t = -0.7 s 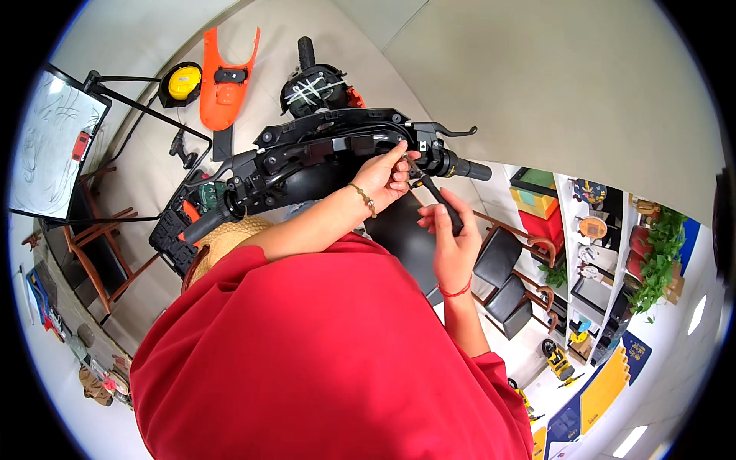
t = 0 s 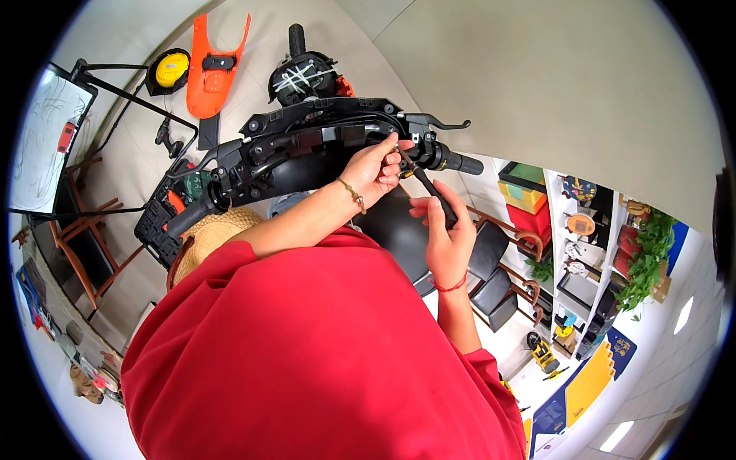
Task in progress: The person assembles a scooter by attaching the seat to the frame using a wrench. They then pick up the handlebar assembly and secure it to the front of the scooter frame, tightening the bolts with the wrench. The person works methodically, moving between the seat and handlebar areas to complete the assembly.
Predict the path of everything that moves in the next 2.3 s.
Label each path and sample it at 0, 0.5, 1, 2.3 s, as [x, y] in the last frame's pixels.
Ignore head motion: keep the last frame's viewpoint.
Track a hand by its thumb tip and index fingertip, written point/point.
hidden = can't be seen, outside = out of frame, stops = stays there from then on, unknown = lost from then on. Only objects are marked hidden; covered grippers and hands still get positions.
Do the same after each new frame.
black screwdriver: [429, 186] [429, 178] [422, 181] [428, 153]
right hand: [432, 202]/[434, 185] [443, 194]/[438, 181] [424, 196]/[428, 179] [423, 179]/[438, 157]

